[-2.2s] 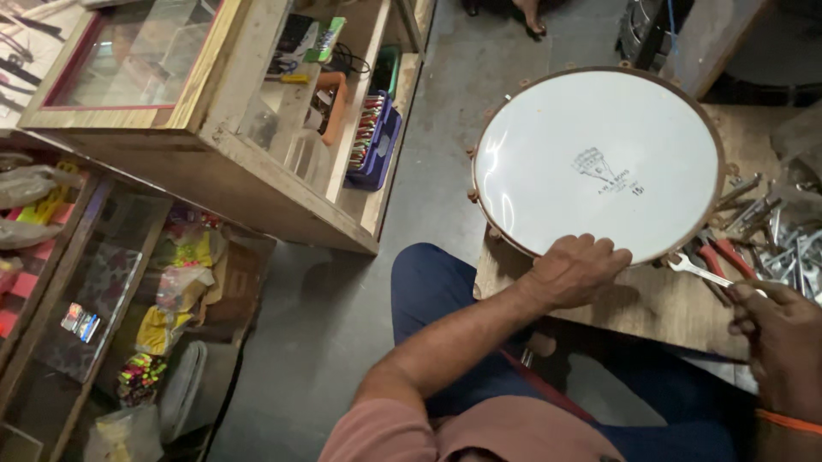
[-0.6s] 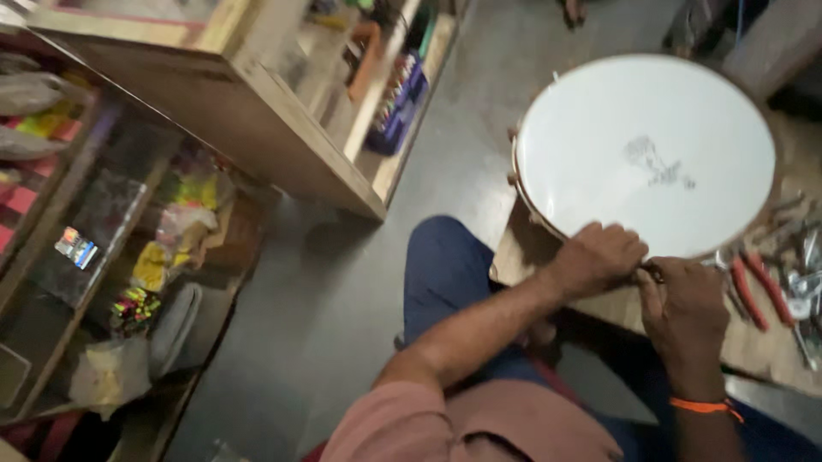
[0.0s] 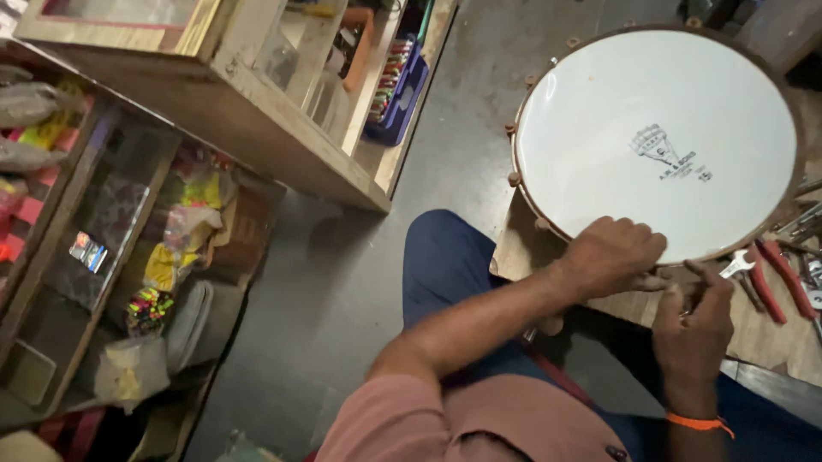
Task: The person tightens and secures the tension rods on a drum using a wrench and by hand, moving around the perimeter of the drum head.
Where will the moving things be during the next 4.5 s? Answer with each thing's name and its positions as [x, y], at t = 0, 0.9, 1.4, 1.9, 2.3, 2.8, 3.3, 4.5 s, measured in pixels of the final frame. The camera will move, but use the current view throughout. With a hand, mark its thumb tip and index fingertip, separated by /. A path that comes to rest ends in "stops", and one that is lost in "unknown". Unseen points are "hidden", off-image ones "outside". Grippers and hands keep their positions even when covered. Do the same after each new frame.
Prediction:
drum with white head: [658, 148] [647, 139] [670, 148] [661, 148] [691, 147] [674, 162] [673, 156] [674, 146]
small silver open-ended wrench: [709, 285] [717, 268] [796, 256] [807, 305] [816, 344] [674, 319] [676, 292] [709, 288]
left hand: [671, 284]/[645, 251] [673, 250]/[680, 242] [672, 274]/[677, 264] [652, 273]/[659, 264] [717, 268]/[709, 237] [715, 256]/[731, 244] [692, 234]/[713, 233] [702, 253]/[747, 240]
right hand: [669, 283]/[685, 270] [675, 282]/[676, 295] outside [649, 200]/[653, 196] outside/[819, 332] [675, 322]/[666, 317] [677, 300]/[664, 295] [698, 305]/[685, 294]

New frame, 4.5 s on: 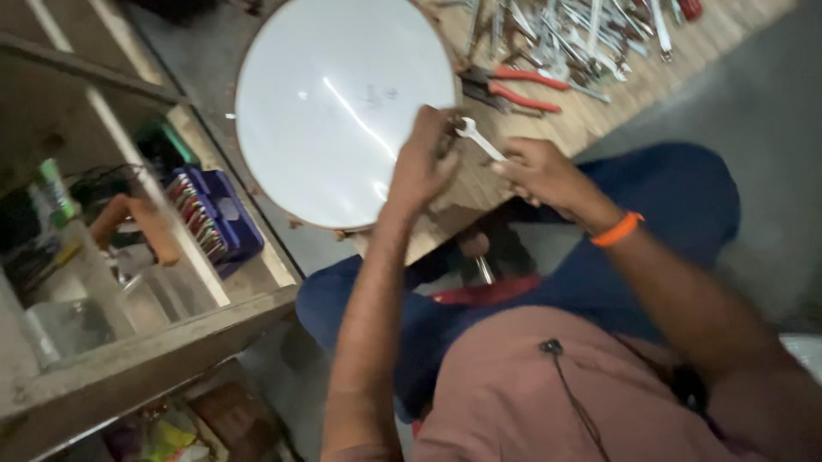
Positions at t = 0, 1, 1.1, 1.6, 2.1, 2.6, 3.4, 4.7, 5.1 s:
small silver open-ended wrench: [491, 150] [502, 74] [503, 66] [502, 80] [502, 95] [501, 111] hidden hidden hidden
left hand: [451, 144]/[457, 109] [453, 161]/[452, 152] [451, 162]/[451, 155] [451, 172]/[442, 153] [443, 176]/[428, 172] [439, 174]/[428, 180] [440, 182]/[422, 186] [457, 182]/[442, 169] [447, 180]/[433, 180]
right hand: [495, 170]/[487, 167] [528, 55]/[535, 42] [520, 34]/[528, 20] [416, 93]/[403, 73] [428, 156]/[421, 146] [532, 114]/[526, 110] [392, 102]/[403, 70] [425, 63]/[441, 64] [436, 77]/[437, 64]

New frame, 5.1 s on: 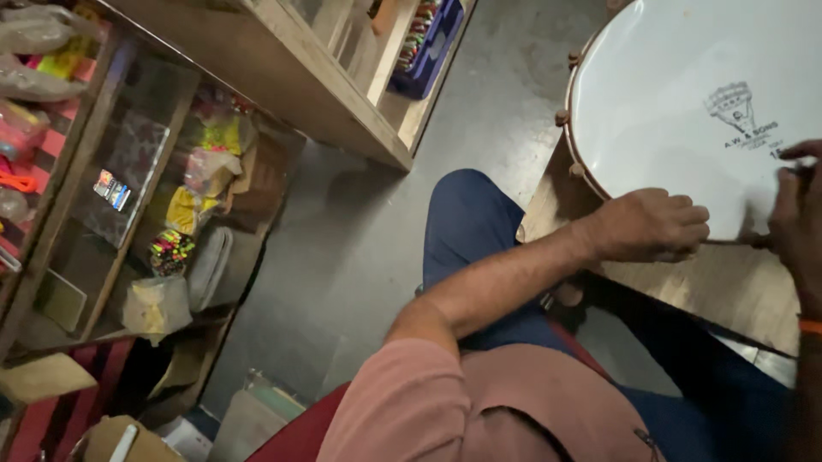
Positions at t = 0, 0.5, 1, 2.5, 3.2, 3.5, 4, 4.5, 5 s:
drum with white head: [713, 105] [726, 91] [783, 102] [747, 98] [736, 98] [737, 96] [731, 103] [736, 111] [751, 105]
small silver open-ended wrench: hidden hidden [752, 270] [752, 265] [725, 244] [748, 253] [806, 263] [771, 193] [769, 200]
left hand: [693, 248]/[684, 236] [685, 220]/[694, 200] [747, 238]/[751, 199] [764, 207]/[799, 217] [760, 209]/[785, 218] [774, 224]/[802, 211] [725, 232]/[719, 228] [706, 237]/[714, 232] [744, 242]/[752, 216]
right hand: [778, 170]/[791, 163] outside [769, 279]/[766, 279] [744, 284]/[725, 279] [702, 252]/[696, 248] [732, 262]/[713, 261] [821, 282]/[798, 289] [783, 162]/[797, 166] [787, 220]/[790, 195]

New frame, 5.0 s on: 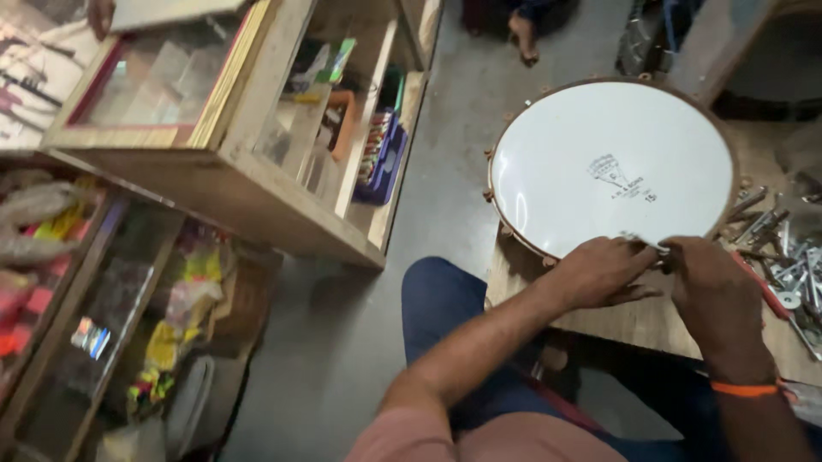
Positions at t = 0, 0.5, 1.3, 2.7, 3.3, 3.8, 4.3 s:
drum with white head: [613, 173] [612, 179] [612, 175] [592, 187] [609, 195] [614, 198] [618, 200]
left hand: [649, 282]/[647, 258] [656, 273]/[662, 259] [696, 256]/[707, 248] [658, 270]/[659, 261] [683, 272]/[688, 257] unknown
right hand: [668, 258]/[662, 238] [688, 249]/[694, 236] [705, 338]/[713, 323] outside [769, 380]/[771, 370] unknown

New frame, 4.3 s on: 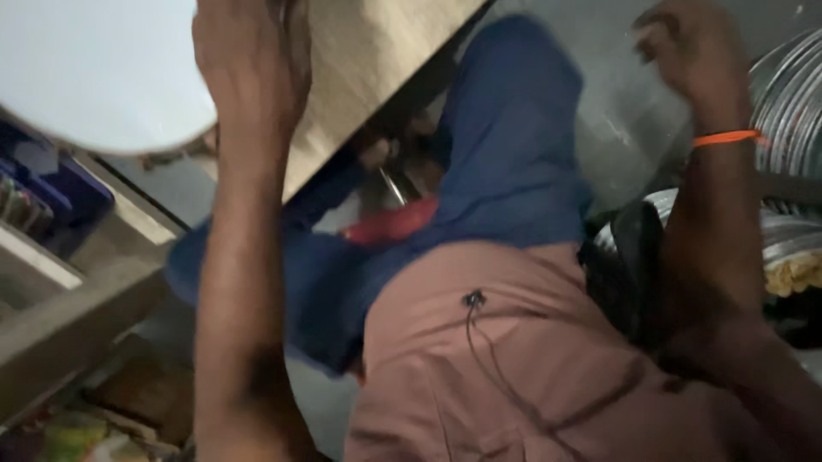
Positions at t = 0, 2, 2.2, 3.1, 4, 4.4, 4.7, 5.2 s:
drum with white head: [109, 38] hidden [138, 54] [123, 26] outside outside outside outside
small silver open-ended wrench: hidden hidden hidden [560, 22] [372, 101] [362, 95] [360, 104] [409, 16]
right hand: [656, 30]/[644, 30] [442, 45]/[435, 36] [447, 51]/[442, 43] [559, 28]/[548, 33] [380, 114]/[385, 125] [368, 110]/[363, 117] [364, 121]/[355, 123] [430, 13]/[431, 21]

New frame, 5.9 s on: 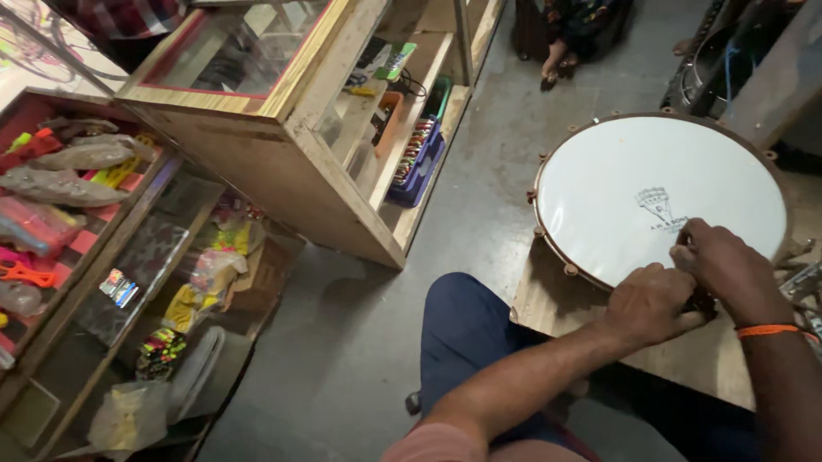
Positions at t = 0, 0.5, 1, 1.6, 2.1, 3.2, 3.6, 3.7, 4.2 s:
drum with white head: [661, 205] [663, 202] [661, 194] [670, 203] [680, 201] stops
small silver open-ended wrench: hidden hidden [669, 315] [738, 307] hidden [721, 334] [795, 339] [748, 339] [746, 333]
left hand: [707, 317]/[685, 298] [643, 300]/[644, 285] [626, 296]/[643, 281] [641, 304]/[655, 285] [646, 309]/[659, 290] [606, 401]/[601, 391] outside outside outside
right hand: [673, 248]/[691, 240] [656, 258]/[660, 232] [648, 334]/[643, 318] [776, 306]/[786, 292] [679, 265]/[692, 244] [751, 360]/[751, 337] [767, 352]/[747, 350] [747, 357]/[730, 353] [749, 377]/[764, 359]

